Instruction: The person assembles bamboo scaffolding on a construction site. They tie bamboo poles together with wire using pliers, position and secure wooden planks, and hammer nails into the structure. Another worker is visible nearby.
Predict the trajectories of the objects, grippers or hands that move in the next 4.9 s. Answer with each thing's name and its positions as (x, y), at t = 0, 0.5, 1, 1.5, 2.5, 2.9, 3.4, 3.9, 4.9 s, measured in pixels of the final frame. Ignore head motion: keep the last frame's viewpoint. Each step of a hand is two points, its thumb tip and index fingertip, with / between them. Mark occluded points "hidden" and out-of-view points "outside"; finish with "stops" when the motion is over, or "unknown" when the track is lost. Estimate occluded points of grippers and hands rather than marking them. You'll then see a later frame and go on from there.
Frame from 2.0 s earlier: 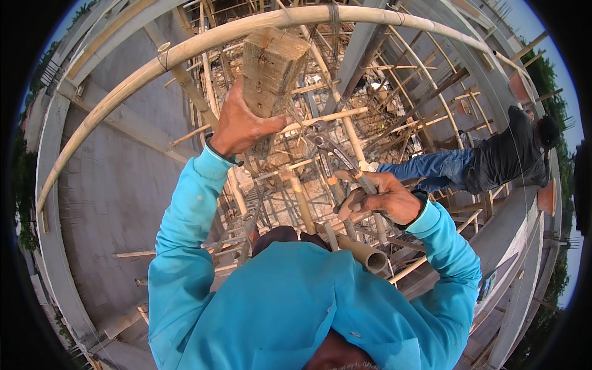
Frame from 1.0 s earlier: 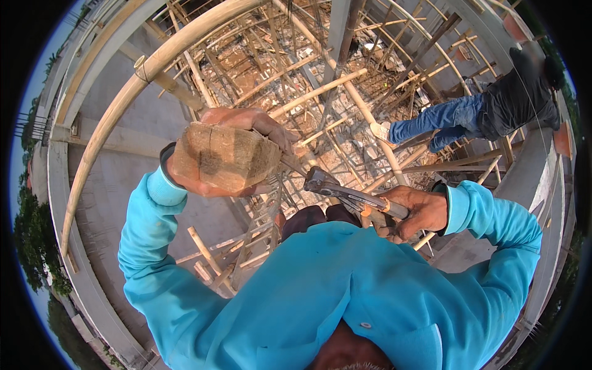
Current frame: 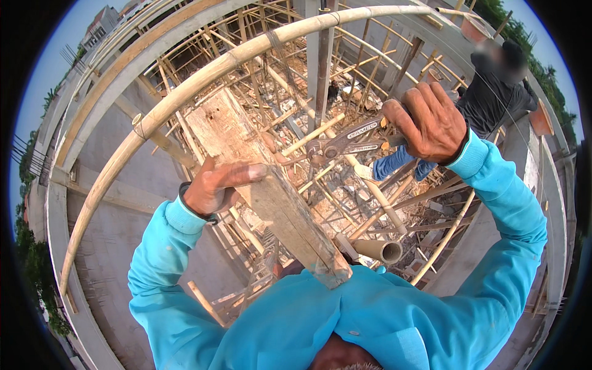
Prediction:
short wooden plank: (264, 185) (246, 205) (240, 164) (265, 179) (270, 187) (257, 190) (263, 187) (248, 164) (431, 158)
metal pincer pliers: (352, 141) (351, 201) (358, 156) (378, 144) (373, 155) (375, 188) (386, 193) (433, 161) (528, 213)
steel nail: (292, 162) (289, 193) (293, 161) (306, 160) (310, 164) (314, 178) (321, 176) hidden hidden
left hand: (255, 184)/(261, 146) (246, 213)/(268, 188) (250, 199)/(264, 155) (256, 188)/(262, 140) (263, 189)/(277, 143) (267, 202)/(285, 160) (260, 189)/(276, 148) (229, 124)/(250, 109) (444, 118)/(448, 124)
right hand: (402, 122)/(385, 105) (403, 219)/(372, 203) (413, 164)/(388, 142) (425, 128)/(414, 108) (416, 154)/(403, 129) (419, 205)/(394, 182) (434, 214)/(405, 192) (443, 199)/(433, 167) (517, 228)/(524, 218)

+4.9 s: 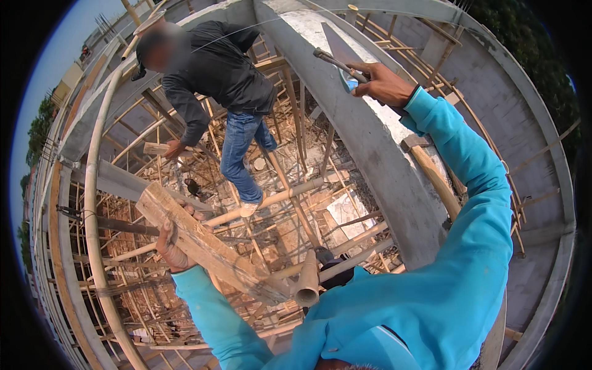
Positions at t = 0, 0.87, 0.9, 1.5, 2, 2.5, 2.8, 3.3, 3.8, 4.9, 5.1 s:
short wooden plank: (211, 245) (273, 205) (277, 206) (323, 224) (365, 174) (363, 133) (359, 128) (351, 128) stops
metal pincer pliers: (340, 67) (359, 56) stops
steel nail: hidden (278, 164) (282, 166) (398, 138) (436, 114) (410, 110) (402, 112) (401, 105) (400, 103) (399, 106) (398, 108)
wooden-handled hatchet: (433, 174) (433, 174) (433, 174) (433, 174) (433, 174) (433, 174) (433, 174) (433, 174) (436, 178) (477, 107) (443, 120)
left hand: (166, 221)/(180, 198) (219, 155)/(253, 142) (225, 155)/(261, 143) (331, 151)/(351, 158) (374, 166)/(379, 157) (380, 133)/(379, 122) (377, 126)/(377, 115) (398, 112)/(400, 105) stops
right hand: (354, 92)/(346, 71) (289, 155)/(292, 167) (292, 163)/(294, 173) (403, 148)/(398, 135) (441, 109)/(437, 103) (412, 97)/(413, 96) (406, 102)/(406, 97) (402, 105)/(403, 95) (426, 189)/(432, 181) (460, 116)/(471, 89) (433, 132)/(438, 104)

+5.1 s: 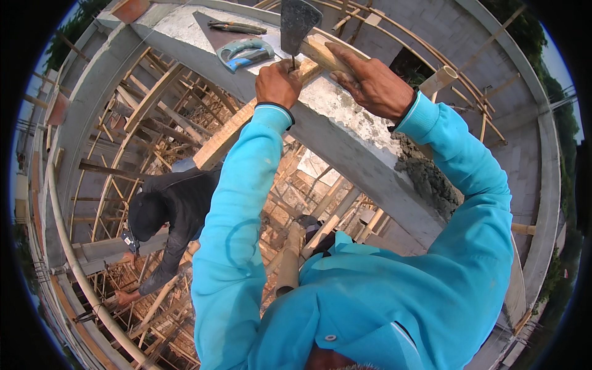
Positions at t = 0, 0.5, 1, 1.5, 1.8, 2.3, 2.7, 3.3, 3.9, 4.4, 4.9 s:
short wooden plank: (252, 111) (253, 109) (251, 110) (246, 111) (250, 109) (259, 108) (265, 110) (265, 111) (267, 109) stops
wooden-handled hatchet: (335, 61) (391, 32) (406, 70) (333, 66) (342, 68) (352, 64) (356, 54) (343, 54) (408, 65) (340, 70) (334, 73)
left hand: (295, 72)/(291, 61) (302, 61)/(296, 54) (298, 65)/(294, 58) (298, 64)/(293, 61) (303, 67)/(293, 58) (271, 119)/(256, 108) (271, 116)/(260, 109) stops
right hand: (336, 76)/(329, 41) (364, 36)/(365, 2) (366, 40)/(364, 13) (339, 77)/(336, 41) (338, 79)/(339, 54) (342, 65)/(344, 42) (342, 57)/(342, 25) (337, 59)/(335, 25) (374, 27)/outside (343, 79)/(345, 45) (335, 88)/(336, 60)

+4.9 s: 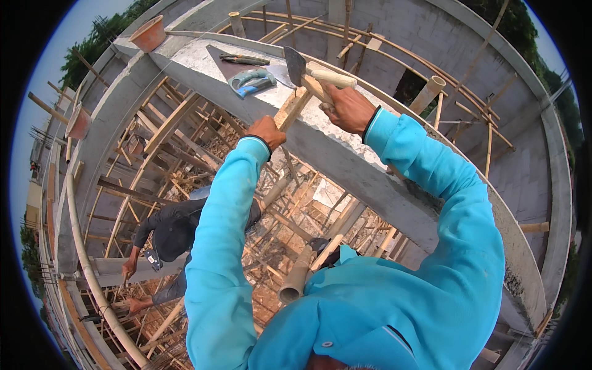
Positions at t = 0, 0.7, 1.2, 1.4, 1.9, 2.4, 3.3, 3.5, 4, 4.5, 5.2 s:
short wooden plank: (276, 128) (212, 167) (217, 340) outside outside outside stops
wooden-handled hatchet: (320, 91) (351, 47) (259, 157) (218, 204) (233, 317) (259, 349) (267, 369) outside outside outside outside
left hand: (279, 138)/(270, 134) (203, 165)/(227, 158) (221, 333)/(217, 339) outside outside outside stops
right hand: (325, 105)/(325, 81) (341, 70)/(341, 48) (269, 174)/(255, 152) (235, 220)/(218, 206) (245, 315)/(231, 315) (263, 345)/(255, 349) (269, 367)/outside outside outside outside outside

